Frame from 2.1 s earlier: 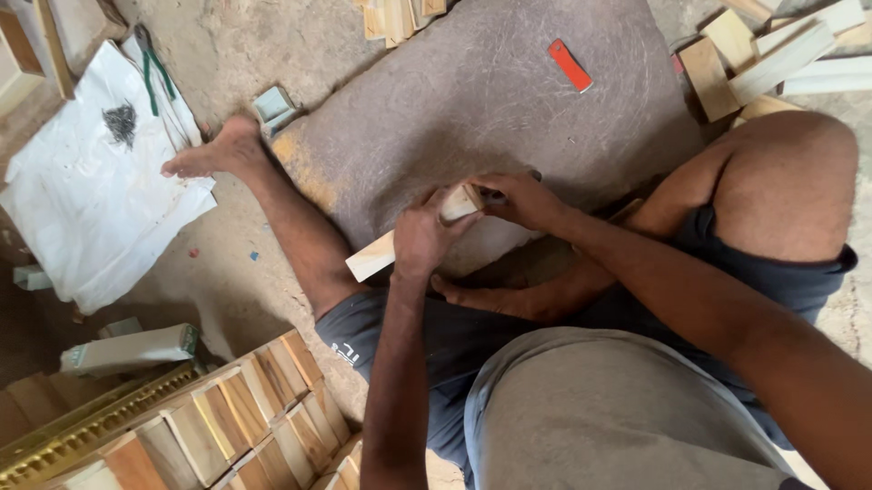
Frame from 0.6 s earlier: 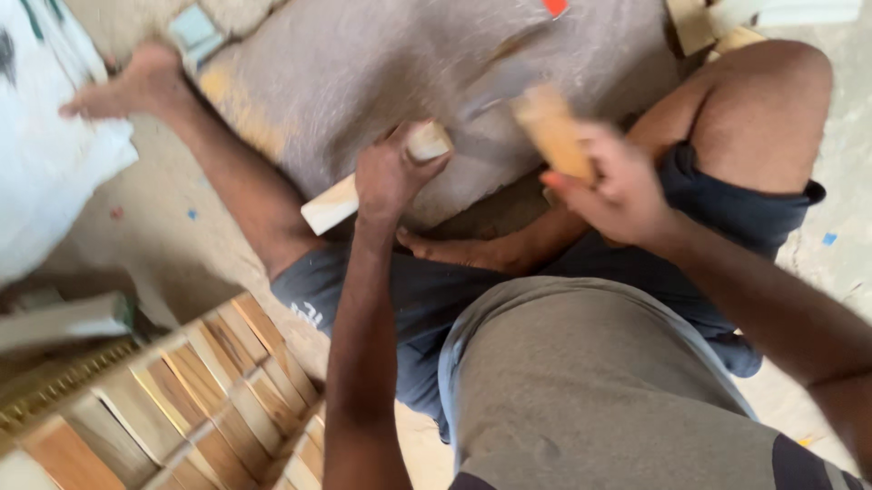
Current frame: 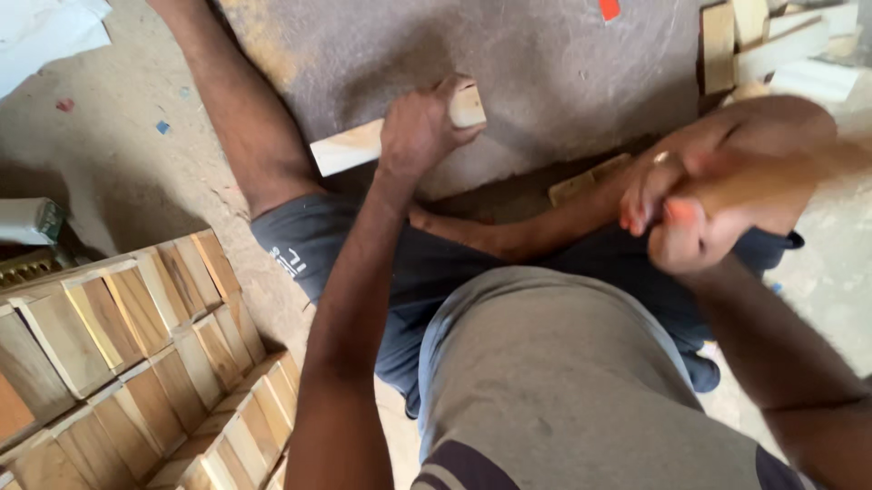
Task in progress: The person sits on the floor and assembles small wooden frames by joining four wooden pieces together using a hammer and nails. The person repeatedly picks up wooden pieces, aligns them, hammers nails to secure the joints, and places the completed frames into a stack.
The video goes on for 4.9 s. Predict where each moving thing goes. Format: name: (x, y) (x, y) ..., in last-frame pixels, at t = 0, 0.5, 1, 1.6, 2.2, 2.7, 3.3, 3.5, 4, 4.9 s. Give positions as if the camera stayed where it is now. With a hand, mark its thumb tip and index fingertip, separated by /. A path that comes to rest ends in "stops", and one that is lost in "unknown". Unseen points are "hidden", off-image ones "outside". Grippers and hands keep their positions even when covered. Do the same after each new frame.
wooden-handled hammer: (777, 174) (572, 157) (553, 187) (553, 187) (553, 187) (545, 194) (551, 168) (580, 155) (545, 98) (574, 141)
small wooden frame assembly: (392, 135) (409, 132) (421, 111) (416, 130) (416, 130) (387, 112) (391, 110) (391, 107) (381, 109) (402, 87)
long pinkish wooden slat: hidden hidden outside outside (400, 94) (397, 104) (415, 97) (414, 95) (381, 106) (389, 63)
left hand: (485, 133)/(470, 84) (469, 133)/(445, 80) (375, 151)/(366, 131) (303, 112)/(294, 94) (421, 78)/(390, 36) (468, 97)/(450, 46) (478, 88)/(462, 42) (480, 90)/(465, 44) (470, 97)/(451, 51) (409, 46)/(400, 19)
right hand: (641, 209)/(638, 184) (581, 210)/(584, 207) outside outside (517, 213)/(515, 198) (522, 174)/(535, 140) (531, 189)/(549, 167) (553, 174)/(565, 151) (559, 140)/(572, 110) (560, 178)/(565, 178)

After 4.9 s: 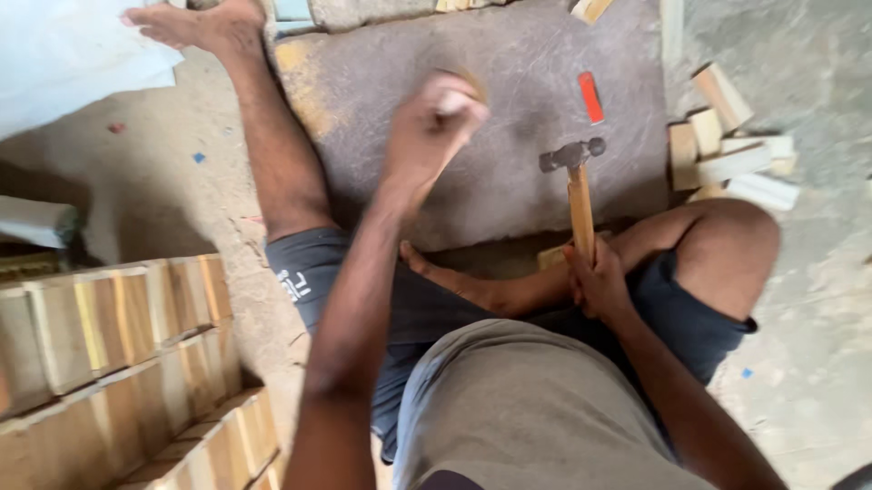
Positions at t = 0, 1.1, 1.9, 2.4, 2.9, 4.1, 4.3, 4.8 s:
wooden-handled hammer: (580, 204) (592, 195) (581, 197) (637, 138) (539, 228) (587, 274) stops
small wooden frame assembly: (439, 147) (461, 168) (439, 169) (441, 155) (432, 145) outside outside outside
long pinkish wooden slat: (443, 122) (478, 161) (445, 165) (432, 151) (427, 126) hidden hidden hidden
left hand: (458, 113)/(452, 93) (525, 175)/(525, 138) (504, 183)/(508, 135) (452, 154)/(431, 133) (397, 166)/(401, 122) outside outside (55, 390)/(13, 376)
right hand: (566, 236)/(570, 238) (571, 243)/(570, 243) (590, 243)/(599, 225) (601, 203)/(604, 184) (546, 261)/(550, 255) (526, 215)/(530, 188) (532, 216)/(531, 188) (534, 206)/(536, 190)

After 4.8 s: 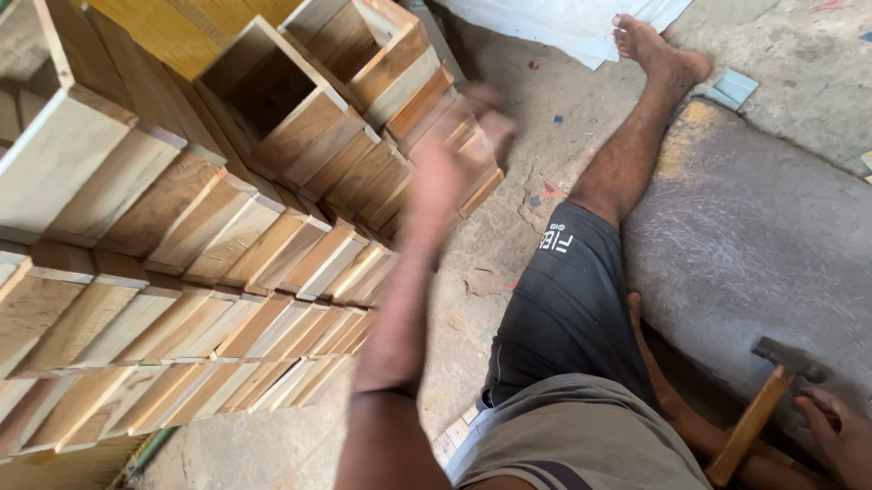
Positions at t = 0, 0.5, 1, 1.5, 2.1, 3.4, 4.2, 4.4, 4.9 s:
long knotted wooden slat: hidden outside outside outside (694, 335) (701, 323) (815, 310) (790, 331) (792, 349)
left hand: (471, 147)/(466, 121) (706, 356)/(721, 347) (725, 357)/(732, 350) (809, 386)/(835, 346) (721, 295)/(736, 302) (709, 268)/(730, 285) (846, 346)/(869, 304) (802, 396)/(840, 360) (805, 396)/(841, 368)
right hand: (787, 390)/(800, 381) (843, 453)/(846, 448) outside outside outside outside (780, 382)/(818, 360) (784, 388)/(814, 362) (776, 386)/(813, 363)

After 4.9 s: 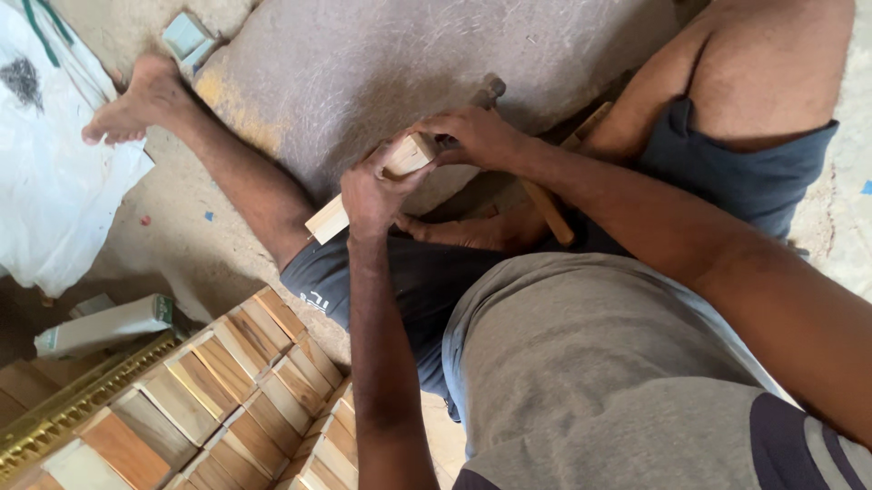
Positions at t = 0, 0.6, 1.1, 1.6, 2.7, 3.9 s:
wooden-handled hammer: (538, 197) (515, 138) (481, 146) (514, 108) (541, 171) (541, 171)
long knotted wooden slat: (371, 189) (365, 196) (358, 194) (336, 195) (406, 172) (356, 148)
short pale wooden piece: (428, 142) (426, 152) hidden hidden (324, 165) hidden
short tan wooden piece: outside outside outside outside outside (423, 99)
left hand: (432, 164)/(406, 128) (432, 168)/(407, 136) (428, 172)/(398, 140) (397, 157)/(356, 132) (351, 188)/(326, 190) (428, 121)/(398, 83)
right hand: (430, 170)/(414, 126) (524, 174)/(528, 147) (528, 187)/(526, 160) (546, 160)/(559, 140) outside (429, 122)/(406, 79)

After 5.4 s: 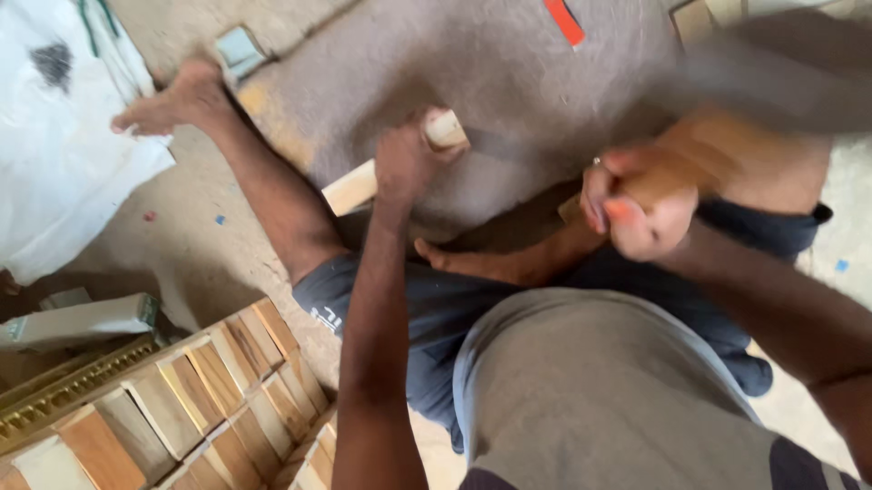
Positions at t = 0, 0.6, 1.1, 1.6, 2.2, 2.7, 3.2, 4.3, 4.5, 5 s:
wooden-handled hammer: (708, 143) (547, 210) (545, 216) (545, 216) (545, 216) (545, 216) (526, 203) (620, 154) (520, 122) (521, 178)
long knotted wooden slat: (392, 162) (382, 155) (398, 176) (394, 188) (387, 175) (387, 175) hidden hidden hidden (377, 183)
short pale wooden piece: hidden (439, 121) (456, 134) (456, 148) (420, 141) (420, 141) (464, 111) hidden hidden hidden
short tan wooden piece: (459, 133) (309, 198) (336, 195) (339, 209) (261, 222) (261, 222) hidden hidden hidden hidden
long whitish wooden slat: outside outside outside outside (550, 185) (338, 158) (373, 156) (383, 154) (374, 165) (360, 166)
left hand: (463, 155)/(442, 124) (381, 191)/(348, 160) (322, 174)/(304, 168) (192, 89)/(105, 125) (403, 212)/(383, 181) (410, 137)/(381, 96) (443, 140)/(424, 104) (449, 146)/(407, 68) (449, 145)/(412, 72) (288, 189)/(279, 167)
right hand: (598, 200)/(597, 157) (566, 230)/(569, 212) outside outside (592, 124)/(588, 101) (521, 194)/(520, 165) (513, 213)/(530, 189) (533, 184)/(544, 181) (540, 168)/(553, 158) (527, 205)/(544, 200)

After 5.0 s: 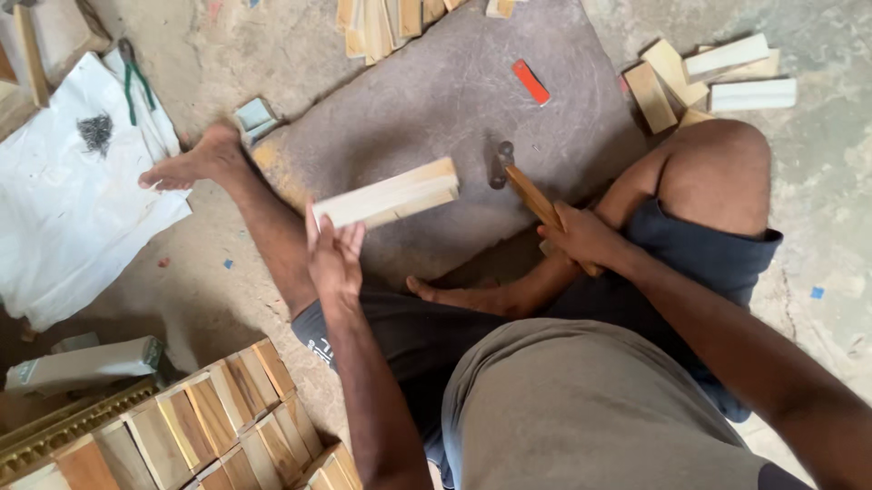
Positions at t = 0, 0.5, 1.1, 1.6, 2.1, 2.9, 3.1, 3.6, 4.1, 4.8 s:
wooden-handled hammer: (535, 200) (562, 198) (549, 184) (592, 225) (704, 249) (453, 321) stops
long knotted wooden slat: (402, 208) hidden hidden hidden (441, 211) (452, 217) (463, 183) (399, 189) outside outside
long whitish wooden slat: (384, 193) (392, 209) (395, 196) (392, 202) (398, 212) (373, 197) (381, 232) (321, 234) hidden hidden
left hand: (320, 216)/(311, 197) (462, 189)/(441, 157) (462, 184)/(449, 152) (460, 186)/(450, 157) (421, 212)/(410, 189) (411, 228)/(366, 191) (431, 245)/(367, 228) (345, 242)/(296, 231) outside (154, 461)/(91, 450)
right hand: (542, 225)/(558, 220) (563, 229)/(566, 225) (539, 224)/(547, 224) (542, 232)/(541, 208) (633, 224)/(621, 211) (522, 230)/(517, 190) (488, 229)/(480, 195) (486, 272)/(469, 240) (481, 277)/(458, 256) (485, 246)/(467, 230)

